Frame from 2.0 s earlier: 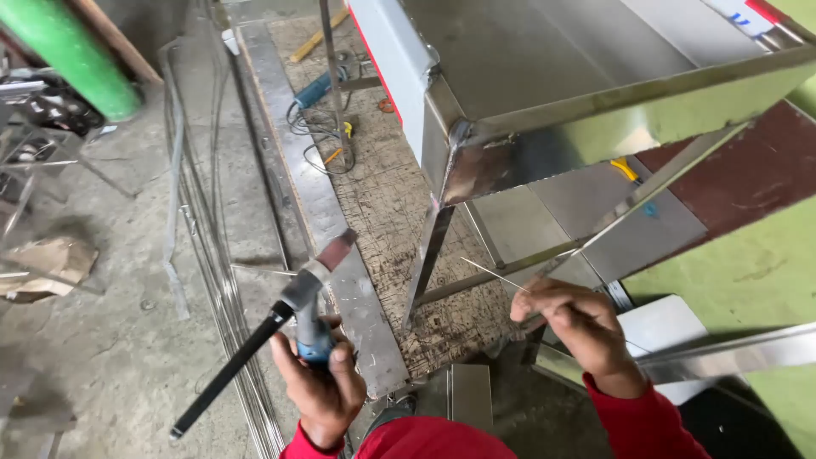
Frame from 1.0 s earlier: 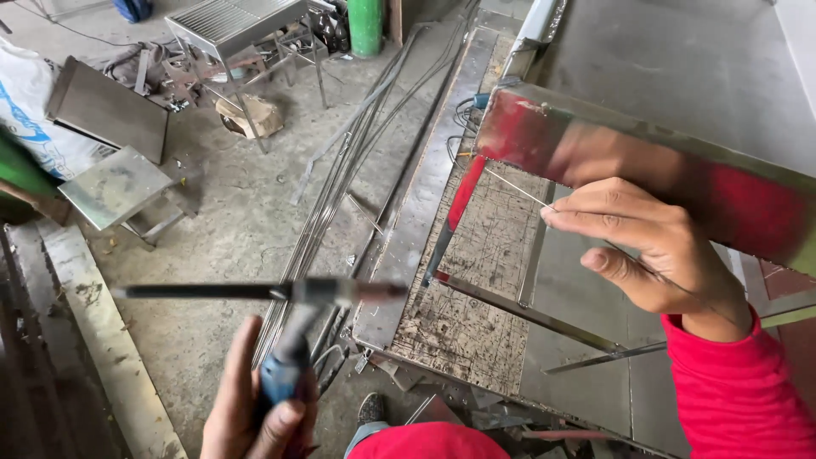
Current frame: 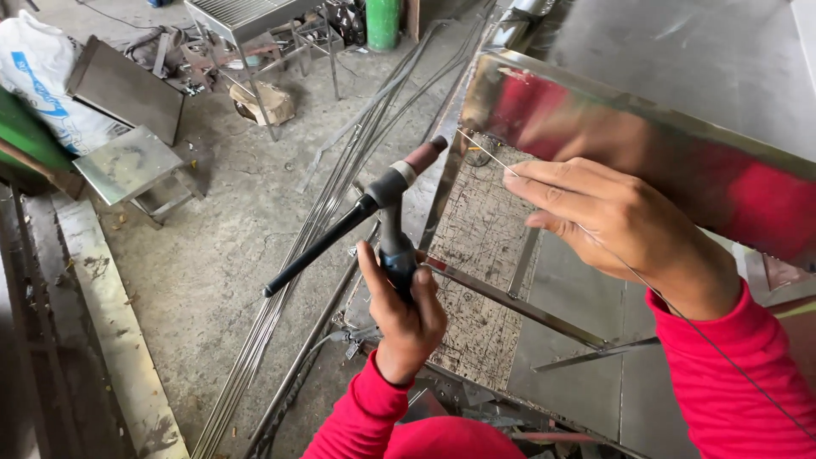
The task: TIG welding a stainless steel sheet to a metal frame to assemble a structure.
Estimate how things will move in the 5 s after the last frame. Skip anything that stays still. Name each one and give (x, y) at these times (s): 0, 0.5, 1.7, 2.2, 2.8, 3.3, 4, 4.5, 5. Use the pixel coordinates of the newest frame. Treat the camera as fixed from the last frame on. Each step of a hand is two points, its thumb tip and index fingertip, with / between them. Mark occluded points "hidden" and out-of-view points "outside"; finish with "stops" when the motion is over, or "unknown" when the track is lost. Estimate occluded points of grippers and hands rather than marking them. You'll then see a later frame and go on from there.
TIG welding torch: (386, 199) (400, 179) (368, 178) (403, 166) (402, 161) (401, 163) (412, 171) stops
left hand: (421, 278)/(364, 252) (425, 256)/(377, 227) (396, 254)/(341, 225) (411, 248)/(365, 210) (404, 243)/(361, 202) (402, 246)/(357, 207) (414, 245)/(370, 210) stops
right hand: (527, 222)/(511, 181) (538, 209)/(515, 172) (542, 208)/(516, 158) (543, 215)/(519, 152) (545, 201)/(514, 157) (545, 205)/(516, 148) (545, 210)/(519, 166) (545, 204)/(519, 158) (538, 209)/(521, 150)

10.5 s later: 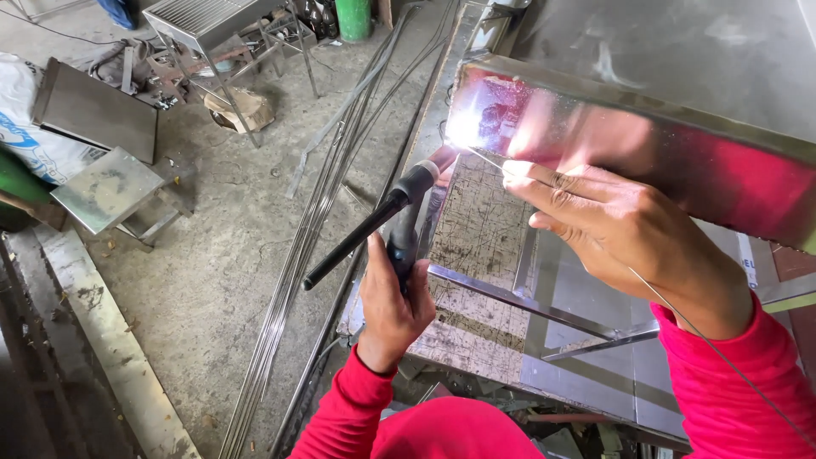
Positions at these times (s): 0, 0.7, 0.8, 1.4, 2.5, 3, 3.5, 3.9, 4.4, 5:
TIG welding torch: (411, 191) (399, 194) (402, 190) (401, 188) (396, 189) (406, 187) (407, 190) (413, 191) (415, 192) (351, 232)
left hand: (424, 268)/(374, 240) (415, 272)/(361, 242) (415, 271)/(366, 243) (413, 268)/(365, 236) (407, 269)/(356, 239) (416, 270)/(364, 237) (418, 271)/(366, 246) (421, 267)/(376, 242) (422, 266)/(380, 237) (374, 297)/(349, 267)
right hand: (542, 221)/(513, 182) (542, 222)/(513, 183) (534, 221)/(507, 182) (529, 211)/(497, 176) (535, 214)/(503, 174) (535, 215)/(502, 176) (534, 215)/(500, 176) (533, 215)/(503, 180) (531, 217)/(501, 180) (564, 257)/(536, 216)

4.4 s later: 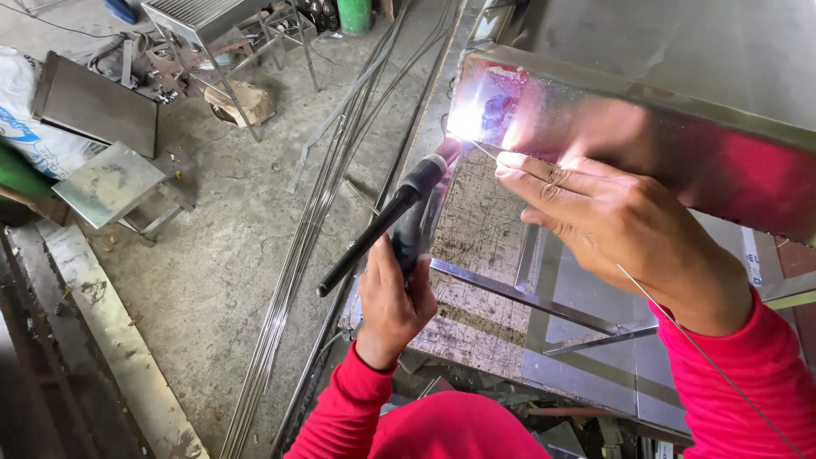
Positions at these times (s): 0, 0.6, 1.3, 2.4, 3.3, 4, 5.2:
TIG welding torch: (417, 187) (352, 228) (430, 352) hidden (636, 448) (743, 350) (663, 320)
thin metal filler rod: (620, 265) (627, 256) outside outside outside outside outside
left hand: (424, 261)/(382, 233) (375, 294)/(350, 263) (423, 415)/(403, 375) unknown
right hand: (535, 213)/(505, 175) (569, 254)/(540, 213) (810, 395)/(787, 361) outside (783, 428)/(744, 413) outside outside

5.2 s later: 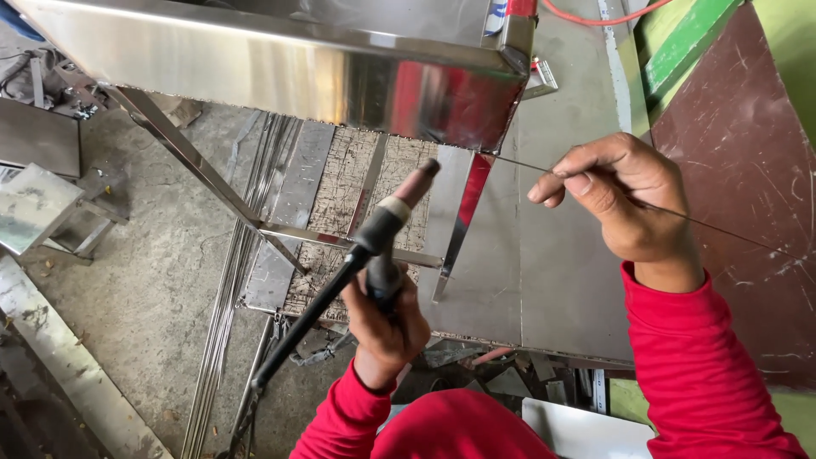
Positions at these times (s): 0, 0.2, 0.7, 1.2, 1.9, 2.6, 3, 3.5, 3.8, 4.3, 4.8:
TIG welding torch: (377, 238) (348, 227) (419, 215) (419, 213) (419, 213) (426, 215) (428, 214) (415, 217) (428, 214) (411, 209) (423, 209)
left hand: (402, 291)/(356, 257) (379, 284)/(316, 260) (428, 276)/(394, 241) (430, 276)/(382, 247) (430, 270)/(375, 255) (429, 270)/(380, 250) (433, 270)/(380, 256) (427, 274)/(370, 258) (432, 271)/(380, 251) (423, 275)/(383, 239) (430, 274)/(382, 241)

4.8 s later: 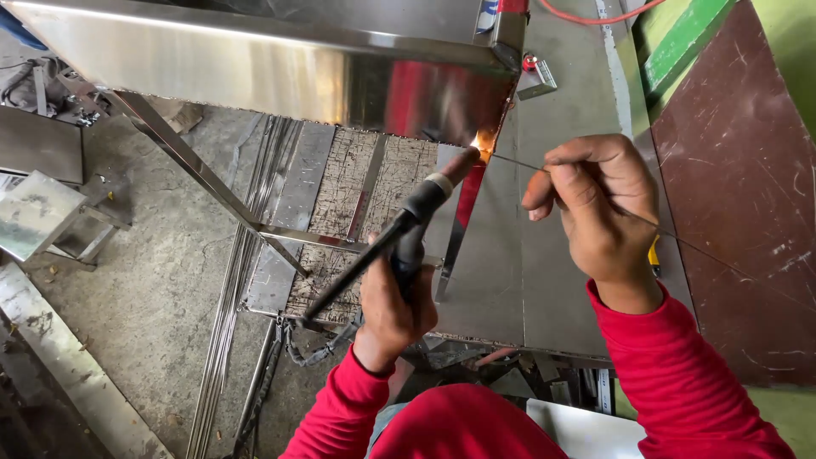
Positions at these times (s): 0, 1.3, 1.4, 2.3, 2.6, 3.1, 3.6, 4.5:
right hand: (569, 167)/(560, 161) (566, 160)/(556, 159) (566, 158)/(557, 157) (560, 157)/(549, 154) (561, 162)/(546, 158) (558, 160)/(544, 157) (556, 159)/(545, 154) (551, 161)/(540, 158)

